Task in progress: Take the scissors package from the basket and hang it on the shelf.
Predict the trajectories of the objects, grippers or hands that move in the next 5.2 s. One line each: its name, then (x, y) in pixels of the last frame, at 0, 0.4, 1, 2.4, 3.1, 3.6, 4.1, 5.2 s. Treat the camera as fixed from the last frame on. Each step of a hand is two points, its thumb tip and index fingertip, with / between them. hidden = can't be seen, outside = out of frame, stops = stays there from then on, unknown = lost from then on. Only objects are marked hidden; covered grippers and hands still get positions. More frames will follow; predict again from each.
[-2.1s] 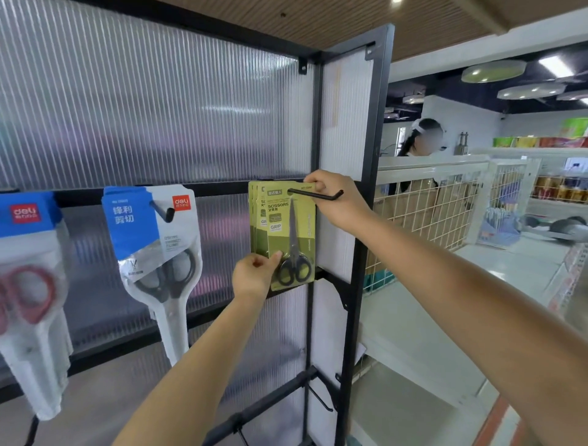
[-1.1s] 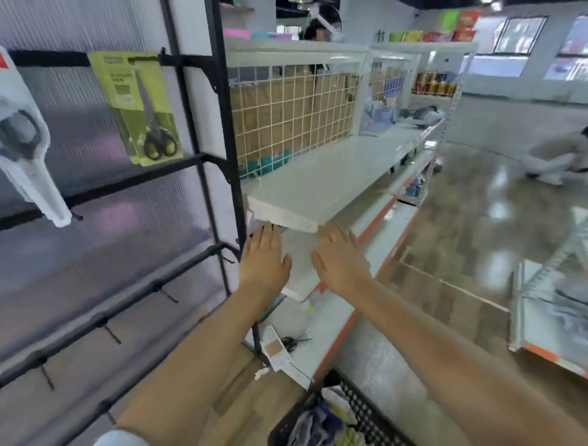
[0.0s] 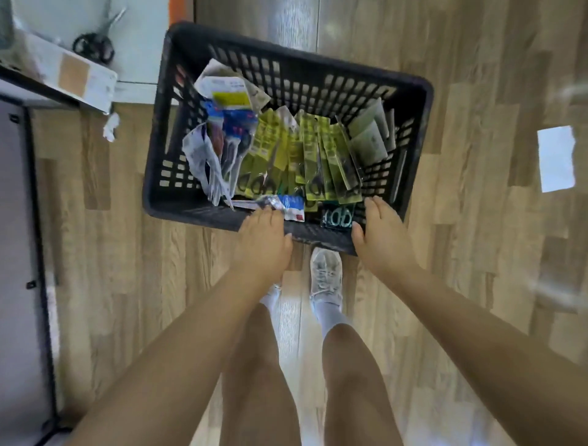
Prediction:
yellow-green scissors package: (315, 160) (315, 160) (319, 168) (301, 155) (270, 159) (227, 115) hidden hidden
yellow-green scissors package: (338, 164) (338, 164) (338, 164) (335, 173) (313, 167) (292, 105) hidden hidden
left hand: (289, 228)/(278, 207) (350, 179)/(336, 180) (313, 174)/(313, 171) (305, 169)/(285, 143) (272, 159)/(258, 153) (233, 97)/(212, 101) unknown
right hand: (357, 221)/(370, 195) (360, 173)/(370, 156) (352, 170)/(357, 155) (331, 153)/(345, 147) (317, 157)/(320, 149) (297, 82)/(299, 67) unknown

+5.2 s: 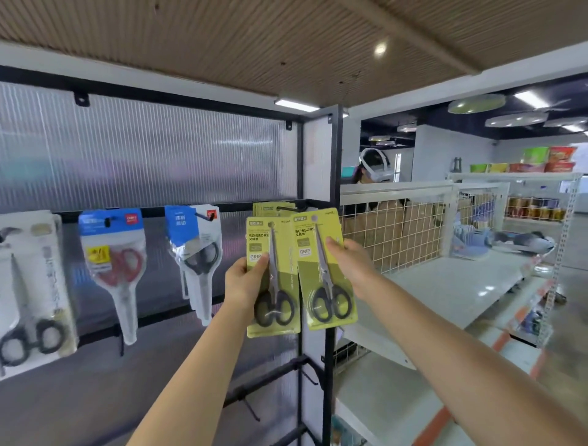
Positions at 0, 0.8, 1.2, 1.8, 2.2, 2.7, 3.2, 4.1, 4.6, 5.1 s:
yellow-green scissors package: (273, 274) (263, 260) (257, 263) (257, 275) (281, 277) (309, 256) (302, 250) (275, 237) (276, 241) hidden
yellow-green scissors package: (325, 269) (313, 249) (300, 247) (275, 232) (272, 228) (272, 228) (272, 228) hidden hidden hidden
left hand: (266, 252)/(268, 264) (261, 241)/(261, 247) (252, 244)/(253, 249) (255, 259)/(255, 264) (281, 263)/(283, 269) (304, 267)/(303, 266) (294, 264)/(293, 265) (266, 252)/(261, 258) (337, 292)/(332, 287) outside
right hand: (328, 234)/(339, 236) (319, 219)/(322, 232) (307, 222)/(308, 236) (285, 221)/(290, 237) (302, 231)/(301, 240) (318, 209)/(319, 210) (312, 206)/(312, 205) (301, 210)/(300, 206) (353, 285)/(358, 264) outside

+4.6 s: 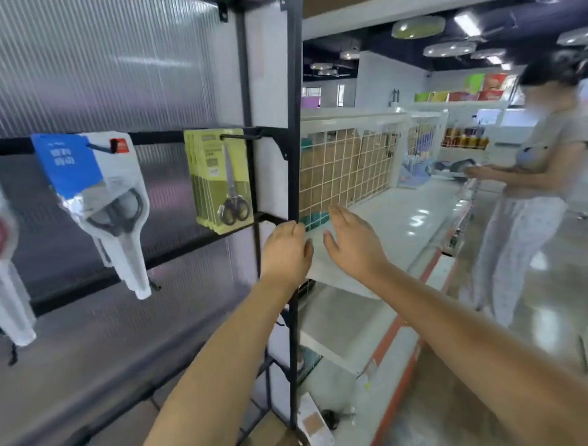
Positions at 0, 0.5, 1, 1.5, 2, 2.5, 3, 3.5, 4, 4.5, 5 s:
left hand: (308, 238)/(301, 232) outside outside outside outside outside outside outside outside outside outside
right hand: (325, 228)/(329, 203) outside outside outside outside outside outside outside outside outside outside

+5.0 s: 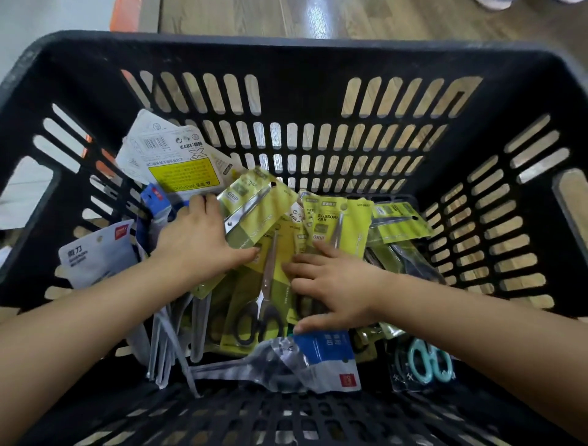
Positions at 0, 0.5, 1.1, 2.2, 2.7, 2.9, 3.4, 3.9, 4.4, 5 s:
yellow-green scissors package: (244, 214) (244, 219) (242, 236) (172, 89) hidden hidden hidden hidden hidden hidden
yellow-green scissors package: (335, 250) (316, 263) (316, 263) (378, 73) hidden hidden hidden hidden hidden hidden
left hand: (261, 246)/(216, 202) (264, 247)/(217, 192) (251, 229)/(224, 215) outside unknown
right hand: (292, 325)/(291, 284) (330, 217)/(354, 211) (323, 232)/(335, 232) outside/(351, 61) unknown

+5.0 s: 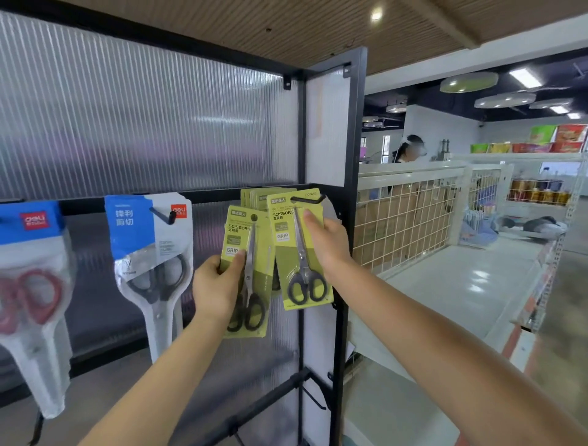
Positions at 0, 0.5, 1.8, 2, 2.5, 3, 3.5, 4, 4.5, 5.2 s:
yellow-green scissors package: (247, 271) (243, 297) (328, 288) (328, 268) (312, 258) (284, 241) (283, 239) (283, 241) hidden hidden
yellow-green scissors package: (300, 248) (282, 242) (269, 244) (269, 244) (269, 244) hidden hidden hidden hidden hidden
left hand: (239, 249)/(236, 269) (235, 275)/(234, 294) (308, 316)/(304, 324) (305, 293)/(303, 303) (296, 280)/(293, 292) (270, 262)/(264, 277) (272, 264)/(262, 276) (383, 375)/(374, 353) outside outside
right hand: (304, 208)/(315, 235) (291, 206)/(297, 228) (325, 216)/(325, 216) (341, 195)/(336, 197) (323, 194)/(316, 195) (291, 197)/(294, 194) (315, 217)/(319, 197) (416, 370)/(419, 331) outside outside

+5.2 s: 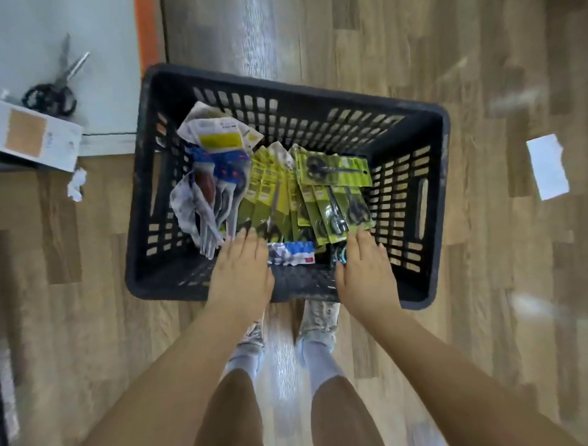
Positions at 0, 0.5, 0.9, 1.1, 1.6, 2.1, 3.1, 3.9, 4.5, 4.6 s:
yellow-green scissors package: (333, 169) (333, 169) (334, 174) (330, 177) (288, 182) (286, 181) (271, 192) (261, 189) (262, 184) (263, 184)
yellow-green scissors package: (331, 208) (331, 208) (331, 208) (331, 208) (331, 208) (331, 208) (322, 202) (310, 194) stops
left hand: (273, 256)/(265, 222) (329, 182)/(325, 153) (342, 185)/(335, 154) (337, 186)/(326, 160) (289, 190)/(278, 150) (290, 190)/(276, 153) (276, 174)/(269, 167) (255, 165)/(262, 164) (253, 159)/(257, 161) (254, 157)/(259, 160)
right hand: (338, 254)/(352, 221) (345, 164)/(357, 149) (347, 170)/(359, 153) (342, 166)/(353, 147) (323, 176)/(339, 153) (321, 180)/(339, 162) (317, 172)/(329, 166) (321, 157)/(315, 157) (318, 155)/(311, 159) (322, 153)/(314, 154)

